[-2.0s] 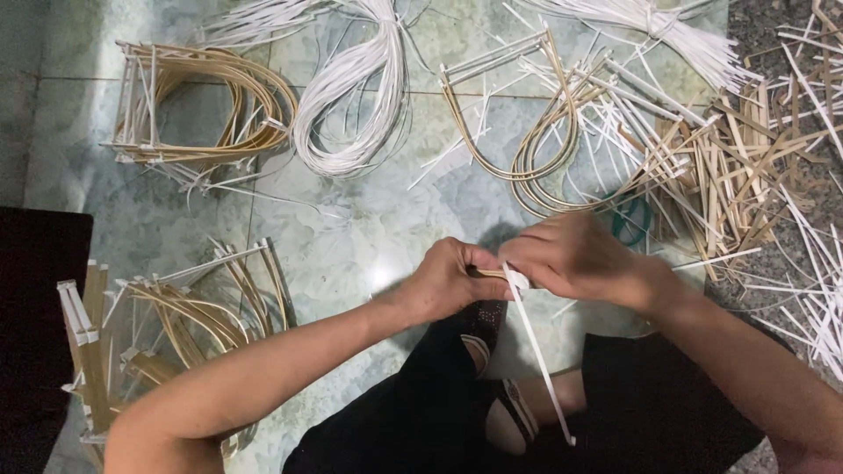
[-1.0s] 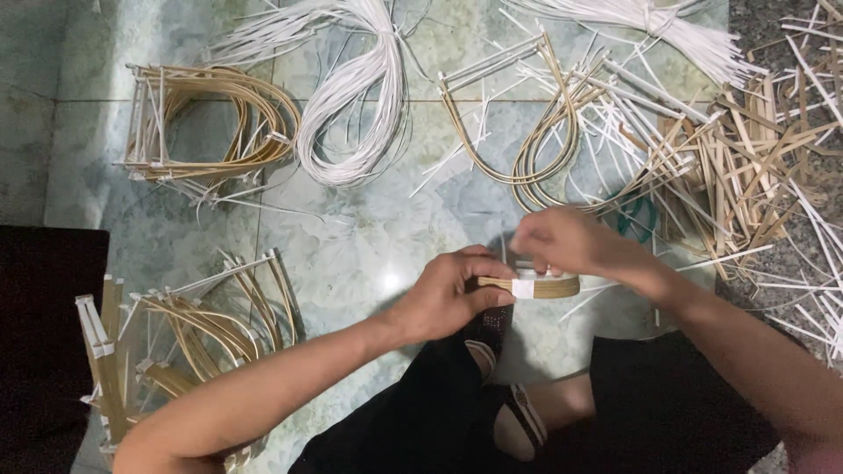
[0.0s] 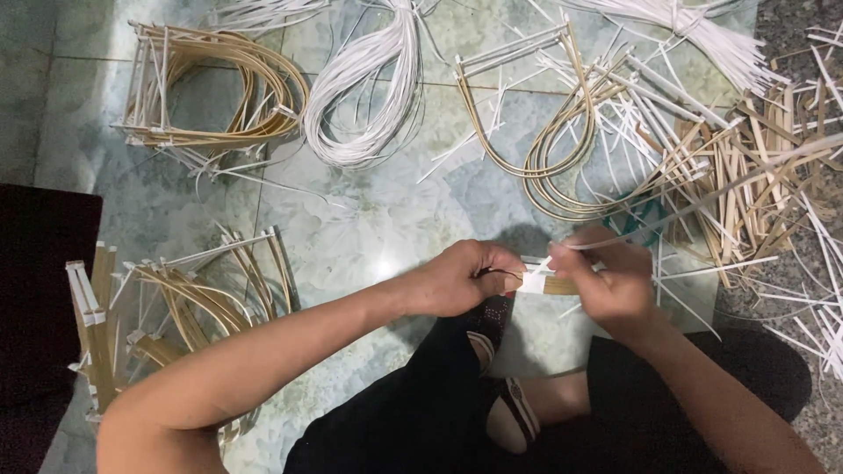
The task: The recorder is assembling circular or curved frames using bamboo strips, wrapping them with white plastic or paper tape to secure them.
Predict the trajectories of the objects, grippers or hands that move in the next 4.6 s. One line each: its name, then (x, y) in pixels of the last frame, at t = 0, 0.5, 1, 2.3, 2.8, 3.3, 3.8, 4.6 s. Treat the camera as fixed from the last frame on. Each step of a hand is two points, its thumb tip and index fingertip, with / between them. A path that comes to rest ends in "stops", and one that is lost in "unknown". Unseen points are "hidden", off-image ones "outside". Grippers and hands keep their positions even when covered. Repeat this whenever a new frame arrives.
curved bamboo frame with white crossbars: (543, 280) (541, 283) (541, 275) (534, 285) (537, 287) (535, 290) (526, 286) (538, 289)
white wrapping strip: (659, 221) (614, 200) (570, 223) (542, 253) (542, 238) (538, 247) (543, 223) (525, 236)
left hand: (514, 285)/(522, 286) (520, 305)/(535, 285) (519, 294)/(530, 270) (514, 299)/(519, 279) (513, 300)/(519, 282) (510, 302)/(515, 282) (511, 300)/(516, 284) (511, 306)/(525, 287)
right hand: (557, 255)/(558, 255) (653, 161)/(655, 168) (601, 207)/(586, 198) (542, 279)/(535, 268) (543, 280)/(529, 274) (540, 288)/(530, 277) (534, 290)/(526, 270) (556, 258)/(554, 258)

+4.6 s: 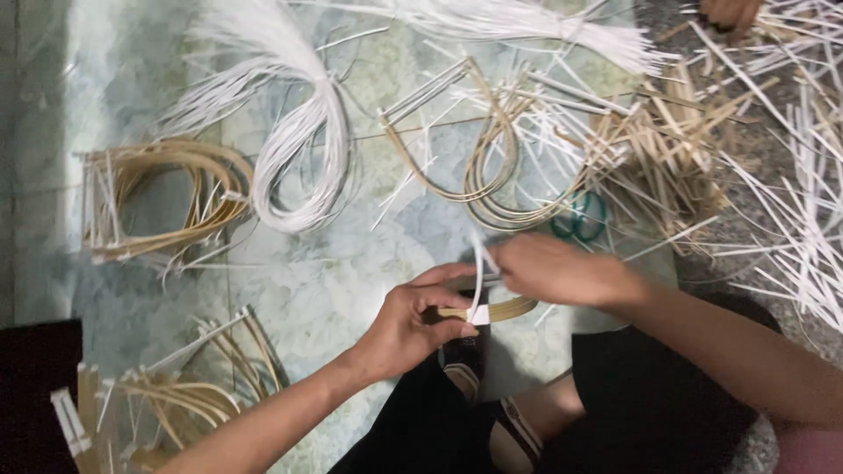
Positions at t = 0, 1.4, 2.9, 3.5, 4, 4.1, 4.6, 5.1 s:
white wrapping strip: (479, 257) (468, 273) (473, 263) stops
green-handled scissors: (577, 211) (588, 224) (573, 386) (531, 390) (503, 379) (523, 385) (524, 339) (524, 339)
right hand: (512, 271)/(513, 271) (592, 245)/(602, 231) (593, 374)/(541, 369) (566, 357)/(507, 410) (518, 380)/(483, 368) (525, 381)/(498, 382) (553, 327)/(557, 323) (512, 274)/(507, 285)

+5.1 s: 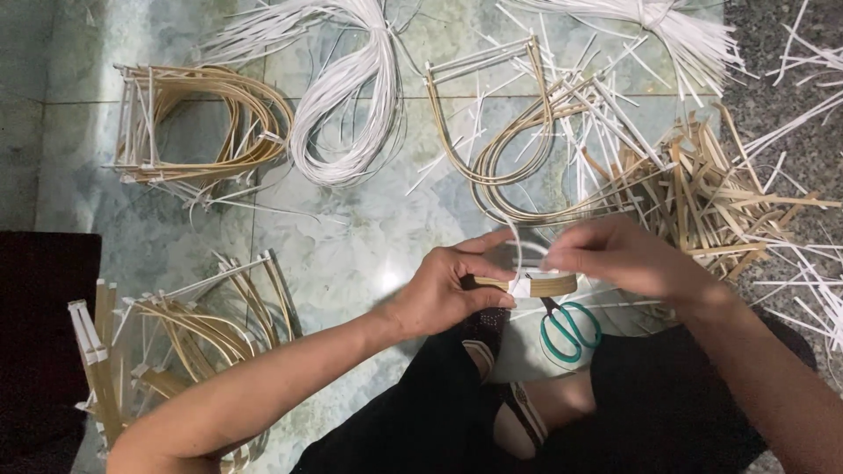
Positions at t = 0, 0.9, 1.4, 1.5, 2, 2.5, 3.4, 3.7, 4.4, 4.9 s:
curved bamboo frame with white crossbars: (535, 284) (533, 288) (533, 294) (533, 298) (532, 293) (519, 284) (531, 284) (530, 286) (534, 301) (618, 212)
white wrapping strip: (518, 242) (538, 220) (535, 228) (532, 233) (538, 228) (528, 225) (541, 326) (611, 293) (574, 234) (502, 230)
left hand: (510, 305)/(521, 282) (509, 303)/(516, 283) (506, 308)/(516, 287) (507, 310)/(516, 289) (507, 309)/(513, 293) (505, 300)/(512, 283) (503, 300)/(512, 283) (507, 302)/(512, 286) (516, 317)/(512, 308) (502, 380)/(511, 365)
right hand: (555, 260)/(547, 272) (524, 274)/(523, 268) (528, 286)/(515, 283) (526, 290)/(514, 286) (523, 294)/(518, 292) (523, 308)/(520, 292) (513, 332)/(517, 326) (553, 304)/(555, 303) (541, 277)/(534, 275) (544, 324)/(533, 310)

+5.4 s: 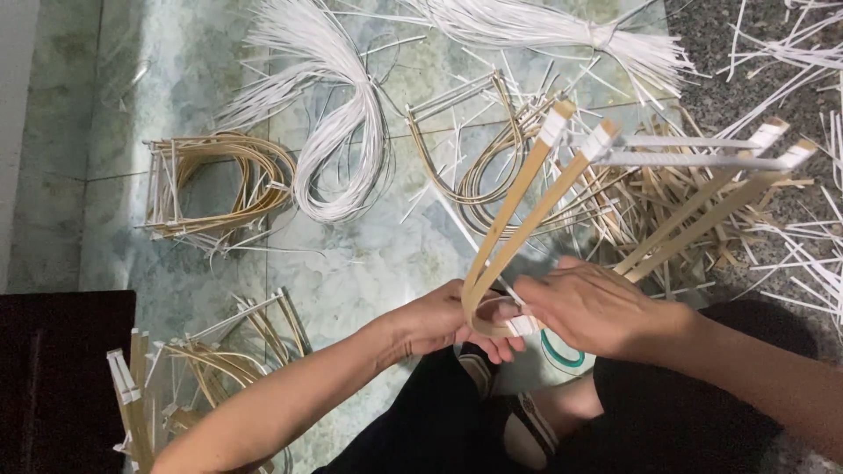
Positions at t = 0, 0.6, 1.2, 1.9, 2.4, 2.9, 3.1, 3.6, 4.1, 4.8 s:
curved bamboo frame with white crossbars: (593, 217) (535, 293) (585, 322) (588, 327) (585, 330) (594, 329) (589, 327) (577, 314) (578, 309) (579, 307)
white wrapping strip: (468, 237) (511, 284) (532, 265) (531, 266) (528, 279) (543, 273) (537, 267) (513, 263) (520, 273) (491, 289)
left hand: (502, 301)/(519, 315) (484, 272)/(494, 281) (485, 269)/(498, 277) (486, 271)/(501, 286) (488, 275)/(504, 292) (494, 277)/(513, 286) (493, 276)/(512, 281) (485, 276)/(504, 282) (487, 276)/(506, 280) (478, 271)/(497, 276)
right hand: (532, 314)/(532, 305) (540, 300)/(532, 287) (535, 274)/(535, 263) (517, 265)/(518, 250) (509, 284)/(506, 269) (515, 278)/(515, 266) (515, 279)/(514, 266) (509, 276)/(508, 248) (504, 275)/(505, 264) (489, 309)/(488, 286)

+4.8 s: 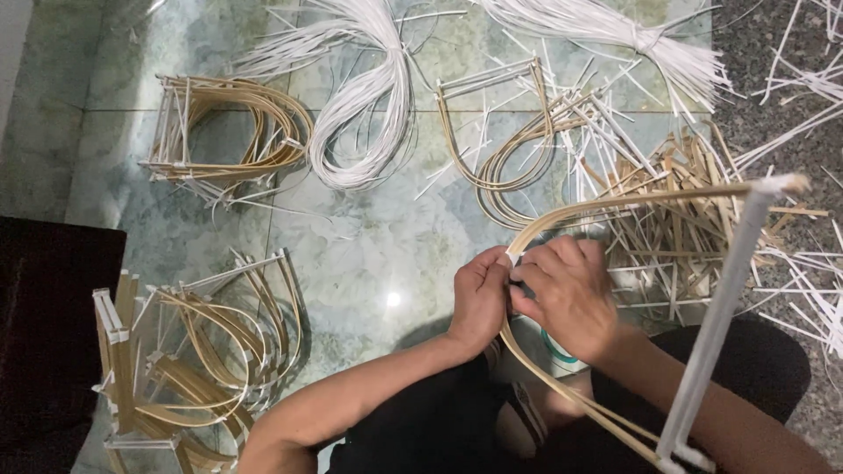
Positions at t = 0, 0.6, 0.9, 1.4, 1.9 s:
curved bamboo frame with white crossbars: (609, 303) (501, 228) (504, 242) (485, 233) (375, 266)
white wrapping strip: (519, 274) (531, 353) (551, 306) (564, 315) (525, 282)
green-handled scissors: (558, 340) (558, 340) (558, 340) (558, 340) (552, 318)
left hand: (504, 255)/(523, 262) (508, 265)/(519, 272) (529, 279)/(538, 277) (531, 280)/(545, 291) (483, 235)/(494, 235)
right hand: (514, 295)/(517, 271) (588, 416)/(580, 399) (526, 331)/(519, 324) (583, 352)/(577, 360) (564, 342)/(570, 324)

